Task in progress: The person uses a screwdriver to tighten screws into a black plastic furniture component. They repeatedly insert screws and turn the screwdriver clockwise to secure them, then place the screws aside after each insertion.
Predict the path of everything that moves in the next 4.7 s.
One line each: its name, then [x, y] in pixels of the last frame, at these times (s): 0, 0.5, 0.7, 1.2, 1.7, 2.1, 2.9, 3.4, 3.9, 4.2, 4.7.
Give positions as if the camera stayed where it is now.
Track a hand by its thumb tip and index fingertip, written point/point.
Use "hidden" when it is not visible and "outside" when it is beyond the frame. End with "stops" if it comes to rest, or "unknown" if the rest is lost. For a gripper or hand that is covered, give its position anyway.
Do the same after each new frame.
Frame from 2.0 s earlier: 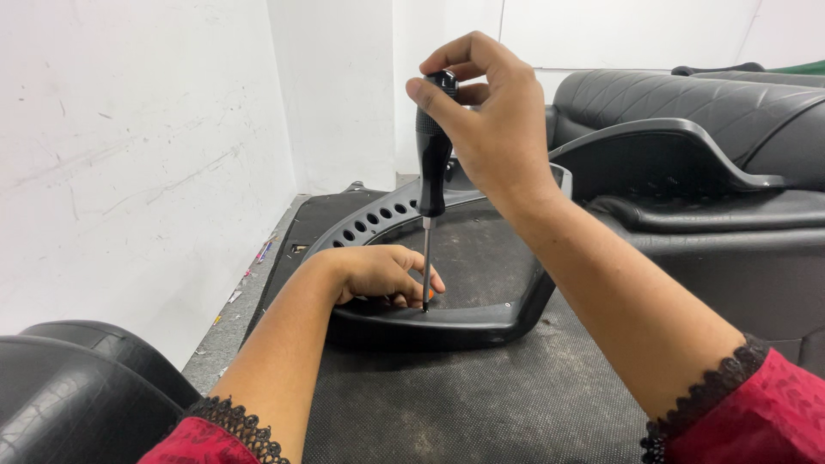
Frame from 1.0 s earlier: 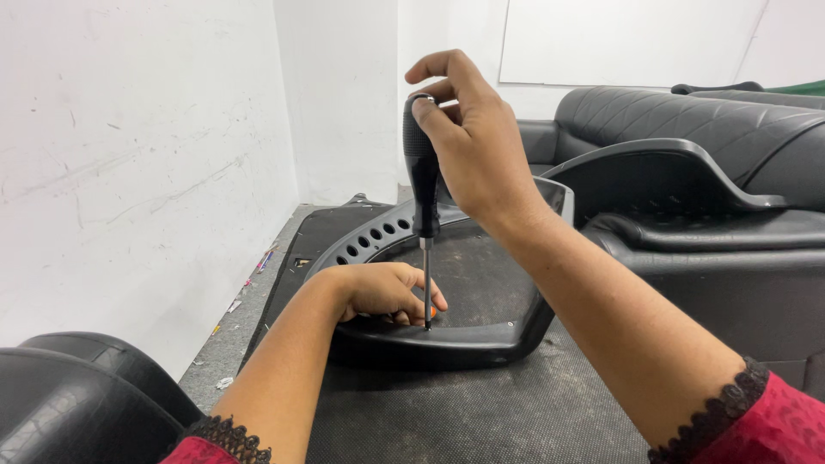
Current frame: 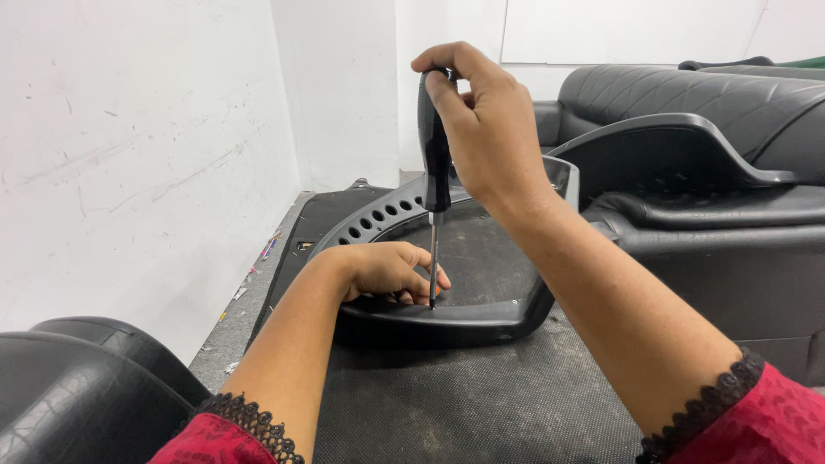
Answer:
right hand: [431, 83]/[418, 73] [422, 83]/[421, 68] [421, 76]/[412, 66] [434, 72]/[421, 65] [422, 66]/[429, 60] [413, 63]/[429, 68] [426, 64]/[448, 73] [433, 63]/[423, 68] [440, 73]/[433, 53] [416, 68]/[418, 64] [440, 81]/[428, 64]

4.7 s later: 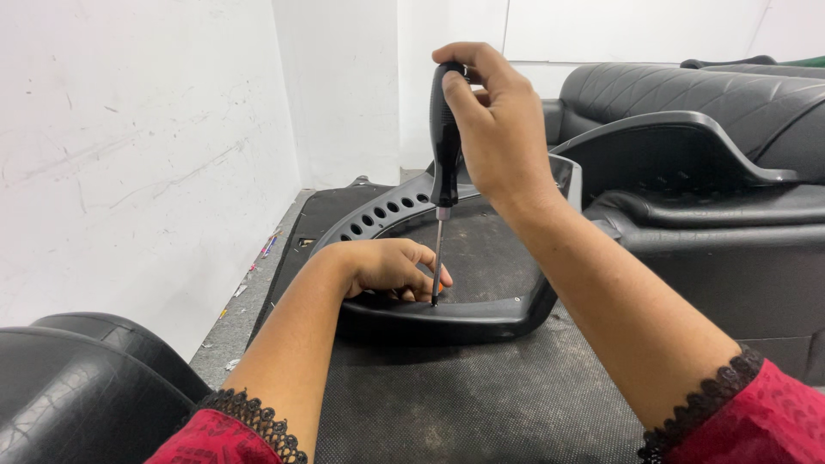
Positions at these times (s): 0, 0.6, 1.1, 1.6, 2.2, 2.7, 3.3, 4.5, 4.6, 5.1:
right hand: [445, 76]/[433, 59] [449, 71]/[448, 65] [441, 63]/[473, 54] [432, 62]/[447, 68] [426, 64]/[450, 67] [449, 72]/[433, 63] [430, 75]/[426, 60] [422, 91]/[442, 62] [428, 91]/[437, 55] [428, 73]/[455, 64]

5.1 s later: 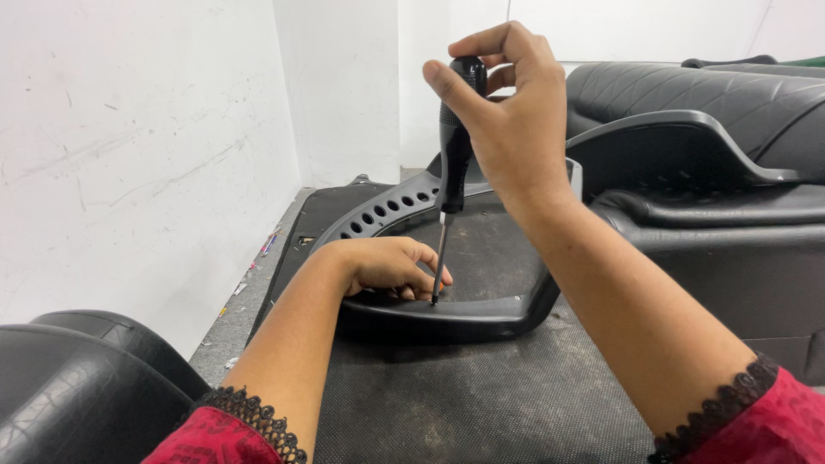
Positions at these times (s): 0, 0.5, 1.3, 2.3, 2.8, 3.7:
right hand: [428, 71]/[455, 61] [461, 70]/[446, 55] [440, 66]/[437, 62] [438, 73]/[443, 58] [441, 69]/[437, 59] [423, 73]/[439, 61]

